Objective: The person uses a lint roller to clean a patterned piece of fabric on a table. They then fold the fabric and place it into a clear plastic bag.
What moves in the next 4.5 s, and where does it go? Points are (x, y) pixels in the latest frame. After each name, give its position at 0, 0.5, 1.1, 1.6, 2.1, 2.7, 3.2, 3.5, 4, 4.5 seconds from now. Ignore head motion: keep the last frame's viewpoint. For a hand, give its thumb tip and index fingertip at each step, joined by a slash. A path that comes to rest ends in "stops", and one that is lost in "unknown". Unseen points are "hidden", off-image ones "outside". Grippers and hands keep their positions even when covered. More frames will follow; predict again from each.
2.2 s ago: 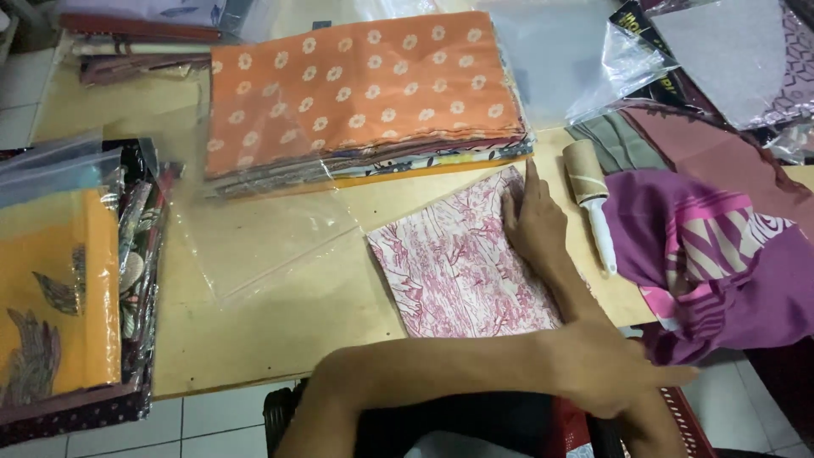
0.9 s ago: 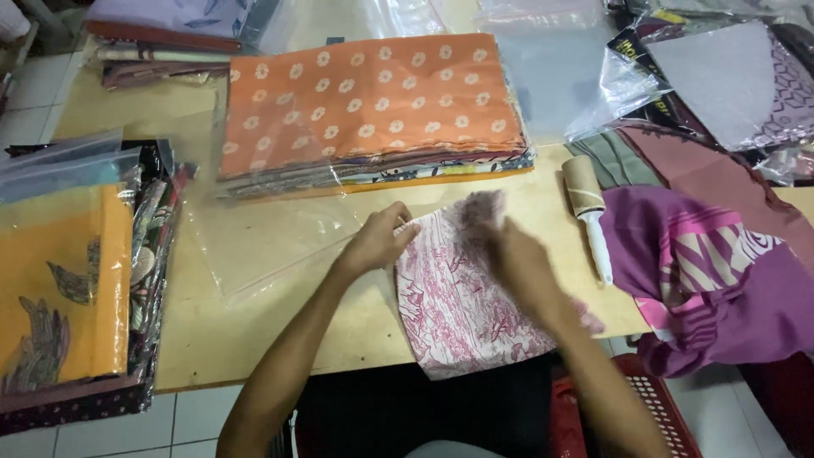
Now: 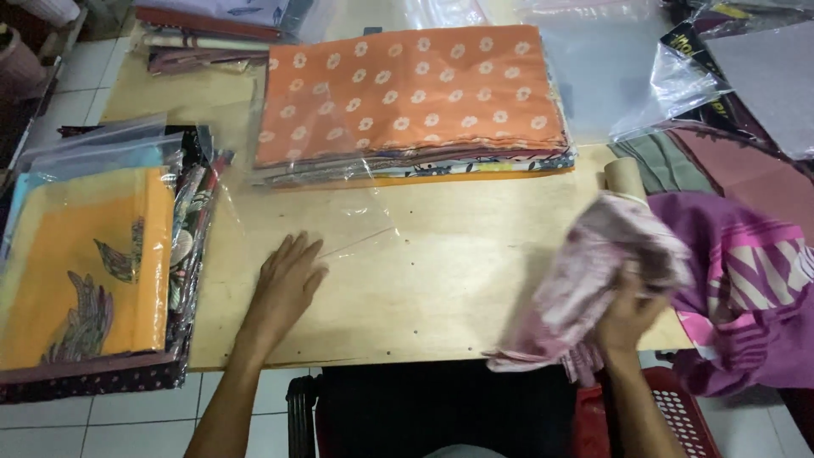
pink and white patterned fabric: (598, 277) (655, 324) (497, 302) (449, 311) (450, 309) (447, 279) (444, 287) (460, 287) (461, 308) (456, 302)
clear plastic zip bag: (305, 191) (346, 209) (354, 210) (375, 232) (371, 203) (422, 167) (445, 181) (447, 199) (457, 271) (447, 283)
left hand: (326, 272)/(319, 243) (384, 276)/(390, 269) (411, 285)/(413, 269) (386, 271)/(402, 238) (430, 291)/(447, 282) (462, 312)/(456, 313) (438, 245)/(430, 231) (439, 290)/(438, 276) (473, 388)/(441, 336) (470, 420)/(439, 354)
right hand: (627, 273)/(642, 264) (711, 345)/(763, 330) (509, 304)/(503, 315) (427, 315)/(424, 289) (410, 275)/(416, 256) (414, 241)/(432, 243) (421, 228)/(438, 225) (434, 222)/(442, 207) (427, 252)/(424, 229) (412, 258)/(406, 226)

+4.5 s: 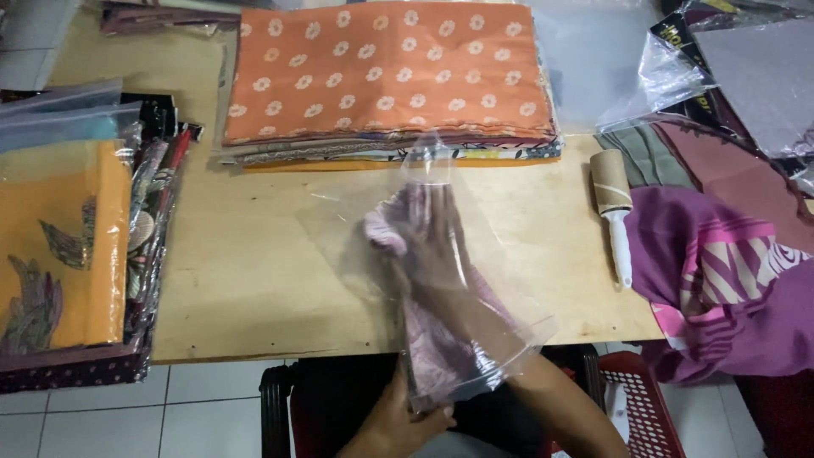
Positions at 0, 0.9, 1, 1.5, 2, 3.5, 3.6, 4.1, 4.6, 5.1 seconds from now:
pink and white patterned fabric: (439, 293) (424, 284) (422, 278) (426, 283) (417, 274) (419, 280) (417, 284) (420, 292) (420, 273) (417, 271)
clear plastic zip bag: (430, 274) (424, 275) (424, 273) (429, 274) (422, 269) (414, 280) (416, 281) stops
left hand: (451, 412)/(421, 345) (336, 254)/(324, 246) (336, 213)/(313, 204) (361, 173)/(343, 184) (357, 168)/(342, 180) (354, 169)/(327, 188) (355, 171)/(327, 188) (349, 175)/(335, 190) (352, 168)/(337, 181) (337, 154)/(333, 172)
right hand: (394, 246)/(388, 213) (418, 264)/(435, 233) (420, 262)/(430, 232) (412, 257)/(420, 234) (383, 256)/(397, 217) (400, 301)/(406, 272) (389, 300)/(411, 251) (403, 271)/(412, 235) (393, 250)/(421, 230) (365, 243)/(366, 208)

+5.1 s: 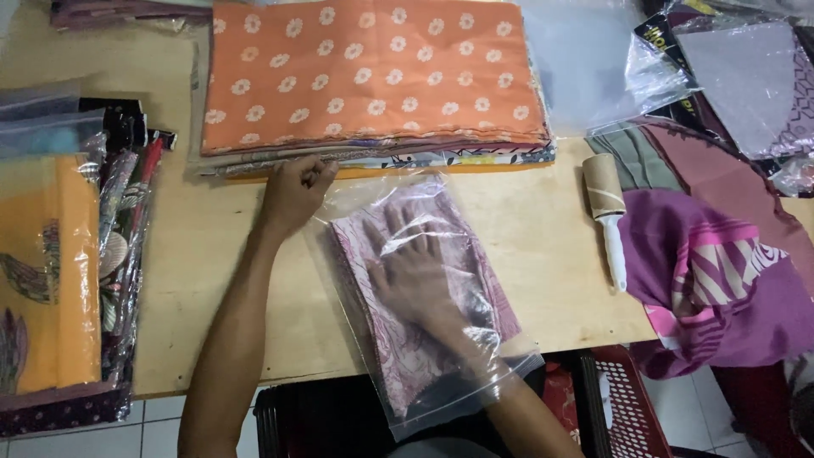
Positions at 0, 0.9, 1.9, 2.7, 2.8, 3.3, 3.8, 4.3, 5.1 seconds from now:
pink and white patterned fabric: (420, 288) (418, 273) (417, 269) (415, 266) (415, 267) (409, 269) (410, 269) (412, 273) (459, 289)
clear plastic zip bag: (425, 299) (427, 293) (429, 294) (428, 295) (428, 297) (421, 295) (422, 295) (424, 300) (470, 315)
left hand: (332, 167)/(327, 185) (333, 181)/(328, 184) (327, 177)/(321, 183) (321, 173)/(319, 180) (320, 173)/(319, 181) (320, 176)/(317, 187) (320, 179)/(318, 186) (320, 180)/(320, 186) (372, 196)/(367, 203)
right hand: (365, 260)/(364, 223) (385, 231)/(395, 191) (347, 251)/(335, 222) (333, 253)/(325, 224) (327, 258)/(318, 232) (319, 257)/(324, 214) (335, 254)/(327, 222) (366, 234)/(375, 189) (434, 243)/(450, 203)

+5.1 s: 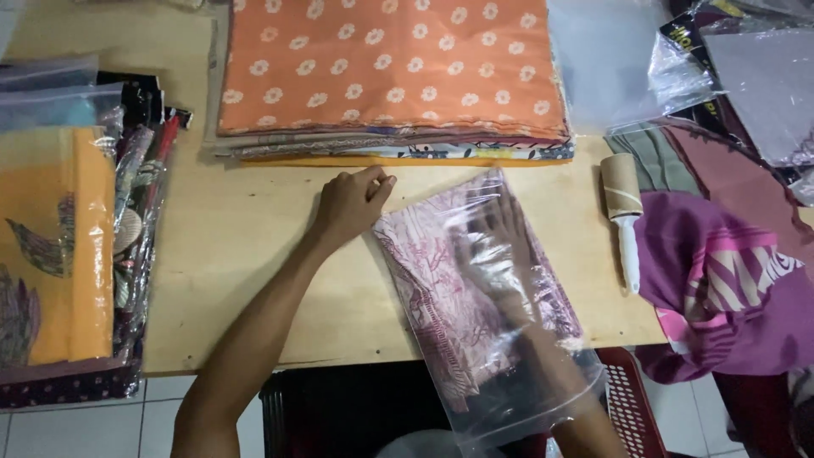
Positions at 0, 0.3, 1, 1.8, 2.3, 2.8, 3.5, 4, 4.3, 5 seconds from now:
left hand: (391, 185)/(384, 192) (388, 183)/(383, 191) (387, 184)/(380, 193) (386, 184)/(379, 194) (382, 180)/(381, 191) (381, 179)/(381, 185) (376, 172)/(374, 180) (376, 173)/(371, 181) (383, 181)/(376, 187) (382, 189)/(380, 186)
right hand: (451, 235)/(469, 196) (443, 233)/(464, 183) (453, 239)/(463, 211) (386, 279)/(389, 230) (396, 253)/(394, 225) (394, 226)/(404, 227) (400, 253)/(400, 212) (387, 258)/(380, 214) (391, 251)/(375, 211) (388, 269)/(375, 226)

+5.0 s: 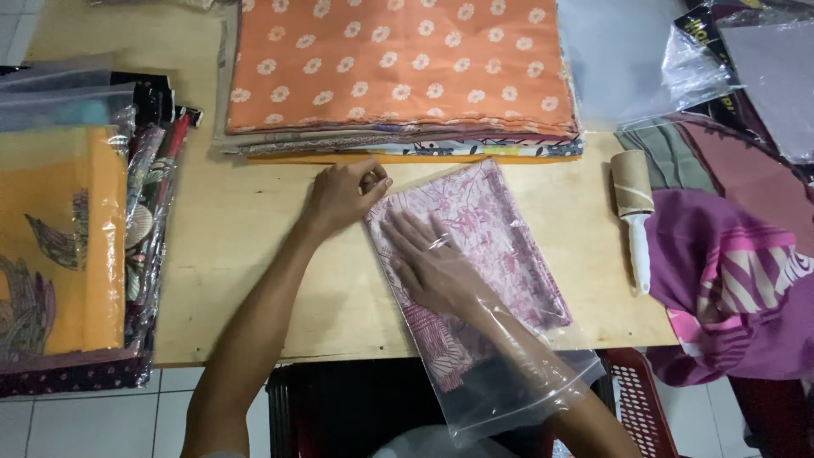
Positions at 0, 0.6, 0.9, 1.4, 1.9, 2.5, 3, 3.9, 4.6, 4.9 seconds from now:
left hand: (386, 186)/(384, 182) (386, 187)/(384, 181) (386, 185)/(383, 181) (386, 185)/(382, 181) (387, 184)/(383, 181) (384, 168)/(379, 177) (442, 233)/(437, 190) (444, 236)/(436, 189) (501, 228)/(493, 179) (505, 226)/(500, 179)
right hand: (391, 266)/(378, 223) (408, 290)/(405, 240) (438, 227)/(449, 185) (437, 220)/(460, 173) (460, 248)/(484, 211) (467, 268)/(482, 236) (445, 246)/(451, 205) (467, 238)/(492, 200) (476, 267)/(500, 234) (485, 284)/(503, 245)

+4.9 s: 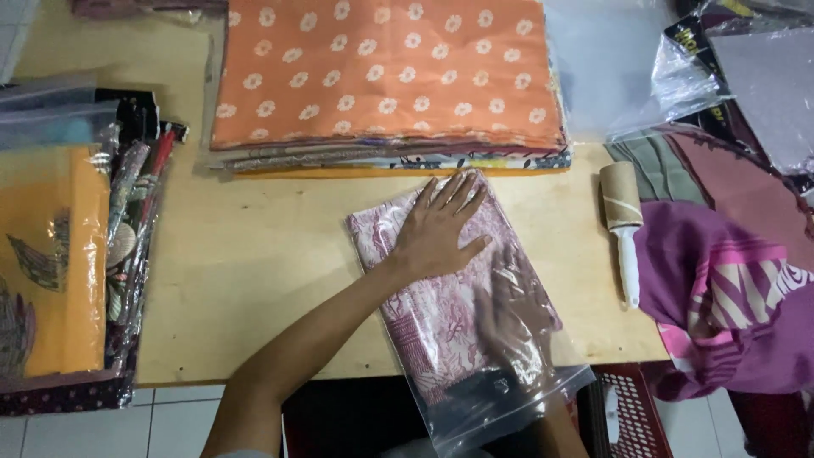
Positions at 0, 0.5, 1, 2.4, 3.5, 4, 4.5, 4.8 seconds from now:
pink and white patterned fabric: (452, 280) (457, 281) (444, 269) (442, 263) (442, 264) (445, 262) (440, 263) (438, 263)
clear plastic zip bag: (464, 310) (466, 310) (452, 300) (444, 289) stops
left hand: (490, 238)/(486, 189) (479, 221)/(483, 185) (364, 215)/(336, 185) (424, 208)/(412, 171) (428, 210)/(407, 170) (421, 206)/(404, 169) stops
right hand: (471, 297)/(489, 257) (531, 440)/(519, 437) (496, 221)/(511, 225) (449, 203)/(466, 169) (448, 204)/(467, 170) (480, 199)/(501, 166) (446, 210)/(464, 174) (446, 210)/(464, 175)

